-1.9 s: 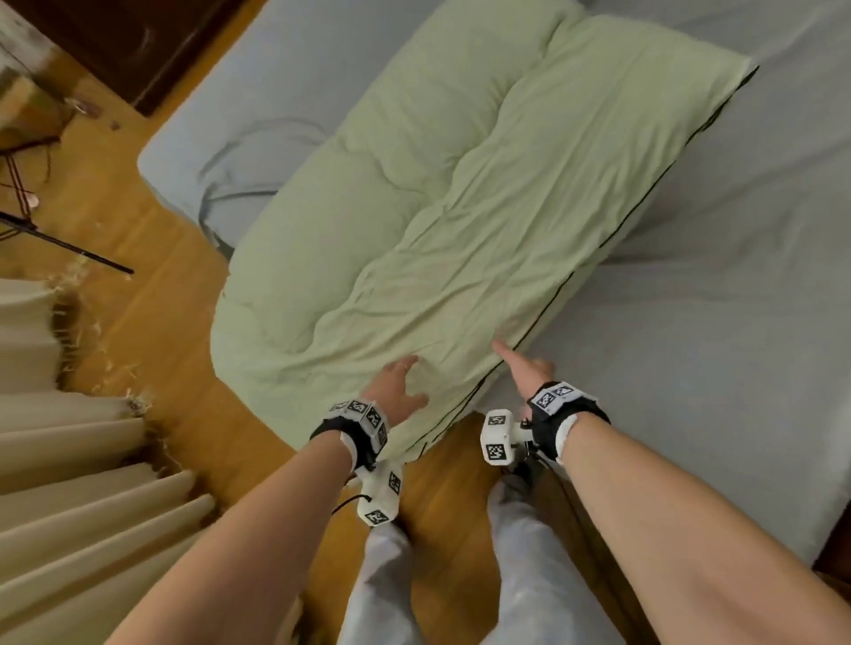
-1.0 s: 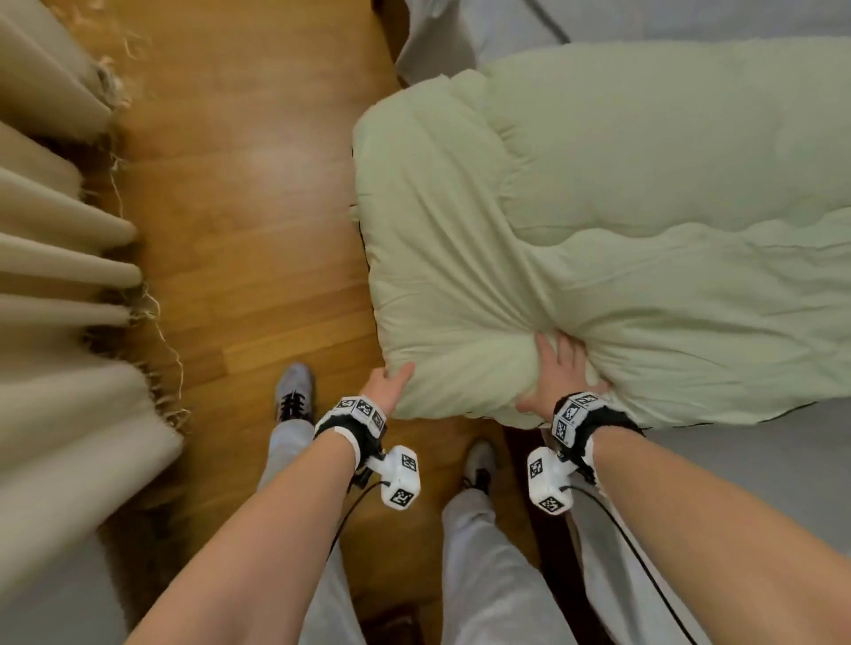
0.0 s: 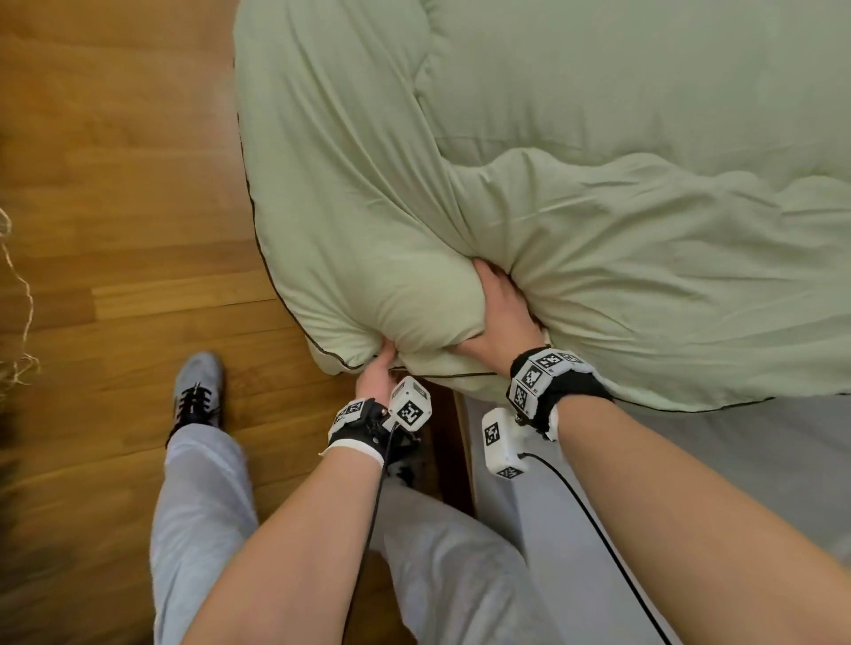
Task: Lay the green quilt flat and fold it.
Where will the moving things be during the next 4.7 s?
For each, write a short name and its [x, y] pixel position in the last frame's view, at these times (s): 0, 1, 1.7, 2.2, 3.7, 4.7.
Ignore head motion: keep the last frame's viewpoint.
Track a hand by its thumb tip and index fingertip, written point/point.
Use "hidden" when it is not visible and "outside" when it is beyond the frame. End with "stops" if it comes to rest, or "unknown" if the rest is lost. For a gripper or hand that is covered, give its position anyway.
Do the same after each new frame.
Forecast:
green quilt: [558, 199] outside outside outside outside outside
left hand: [400, 332]/[406, 352] outside/[580, 96] unknown
right hand: [443, 343]/[480, 261] outside outside outside [836, 314]/outside outside

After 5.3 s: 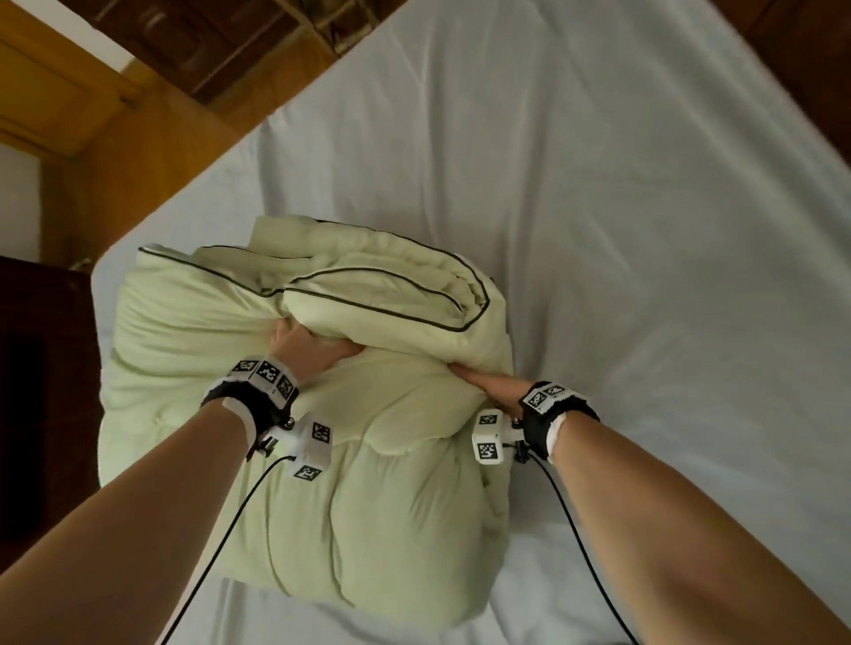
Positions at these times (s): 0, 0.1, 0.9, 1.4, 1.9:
green quilt: [319, 412] [317, 416] [154, 591] outside outside
left hand: [372, 346]/[303, 307] [373, 350]/[300, 314] [102, 616]/[79, 596] outside outside
right hand: [441, 361]/[473, 377] [441, 370]/[490, 362] [256, 602]/[319, 491] [190, 612]/[241, 586] outside

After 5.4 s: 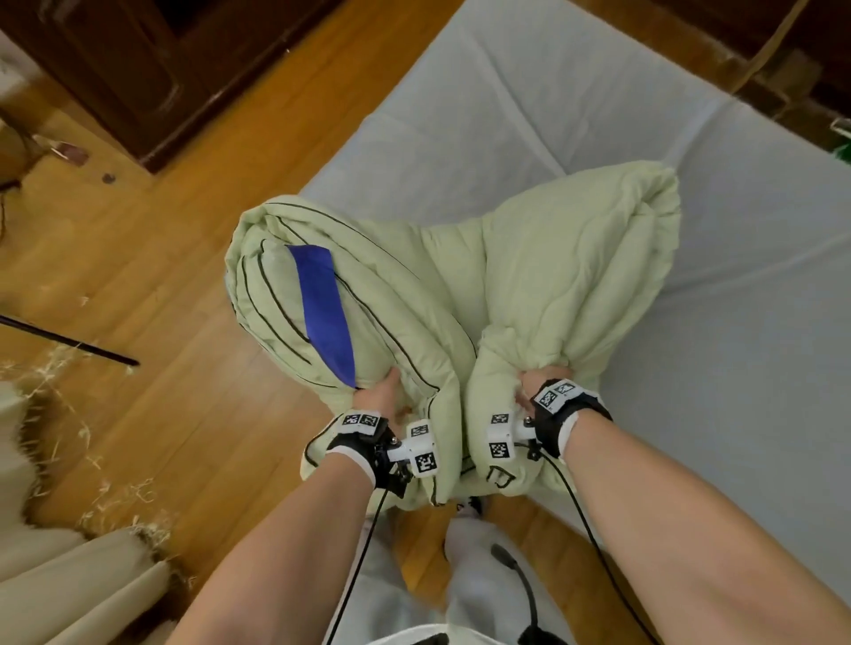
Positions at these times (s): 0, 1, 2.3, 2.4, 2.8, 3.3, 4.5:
green quilt: [459, 326] [450, 341] [1, 210] outside [75, 28] outside outside
left hand: [400, 359]/[389, 386] [394, 415]/[359, 425] outside outside outside outside outside
right hand: [520, 373]/[527, 377] [466, 413]/[481, 416] outside outside outside outside outside

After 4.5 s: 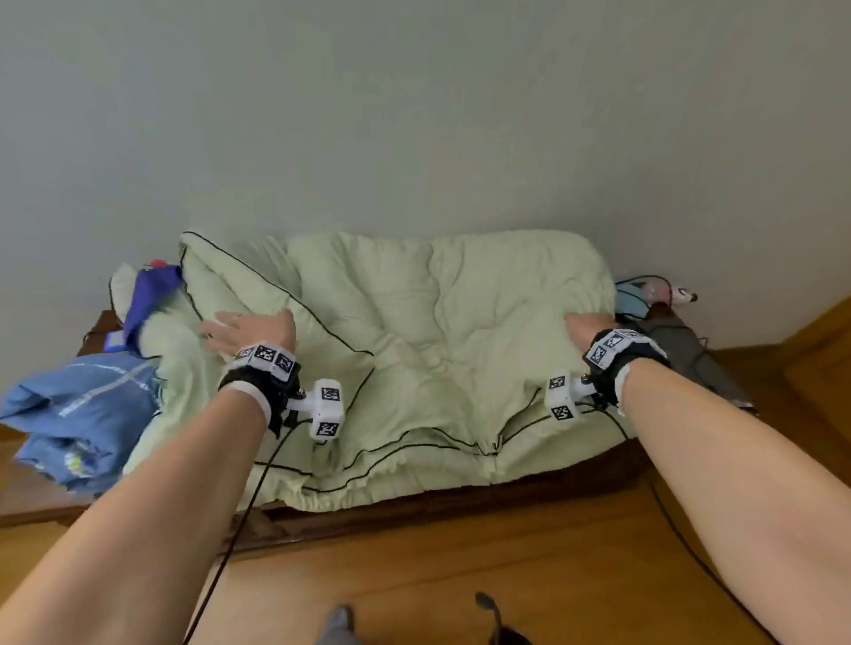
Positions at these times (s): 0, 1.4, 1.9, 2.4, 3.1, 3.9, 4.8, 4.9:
green quilt: [399, 366] [381, 371] [410, 357] [410, 357] [352, 358] [361, 359] [385, 344] [383, 344]
left hand: [284, 322]/[222, 326] [555, 412]/[518, 370] [479, 385]/[454, 384] [217, 459]/[128, 498] [108, 461]/[85, 482] [194, 438]/[188, 415] [223, 434]/[212, 440] [215, 439]/[205, 449]
right hand: [564, 311]/[586, 323] [590, 412]/[605, 379] [527, 383]/[516, 349] [344, 466]/[334, 407] [264, 408]/[291, 398] [184, 401]/[203, 402] [241, 339]/[237, 308] [254, 338]/[274, 296]

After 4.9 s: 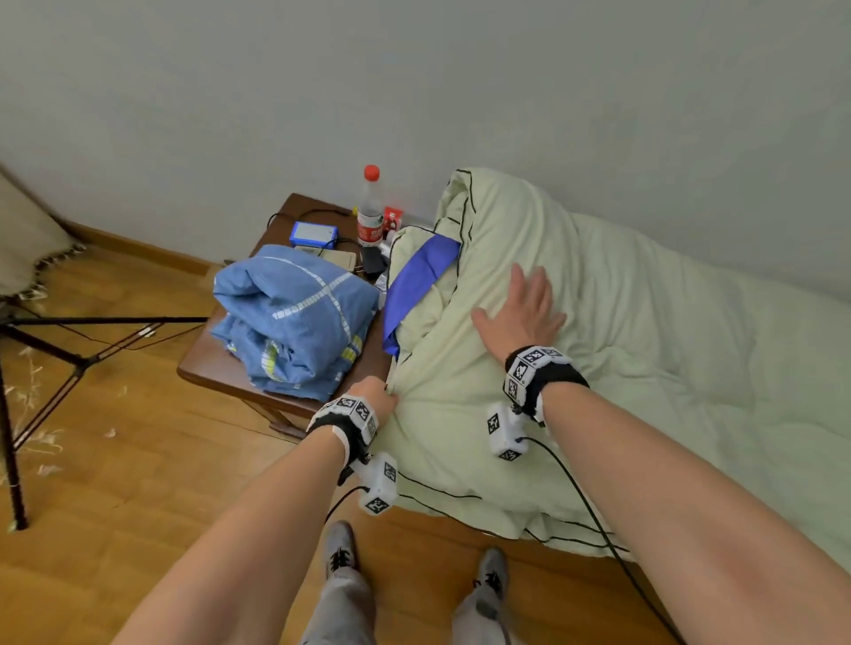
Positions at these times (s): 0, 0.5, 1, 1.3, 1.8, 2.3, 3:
green quilt: [625, 379] [576, 390] [674, 460] [674, 460] [559, 371] [534, 307] [568, 361]
left hand: [395, 395]/[379, 397] [340, 450]/[330, 442] [530, 348]/[501, 318] [537, 376]/[515, 348] [364, 314]/[345, 306] [442, 223]/[416, 219] [442, 297]/[454, 270]
right hand: [478, 313]/[514, 269] [401, 395]/[423, 344] [599, 410]/[610, 363] [588, 443]/[597, 394] [384, 306]/[452, 313] [492, 260]/[491, 243] [429, 348]/[440, 331]

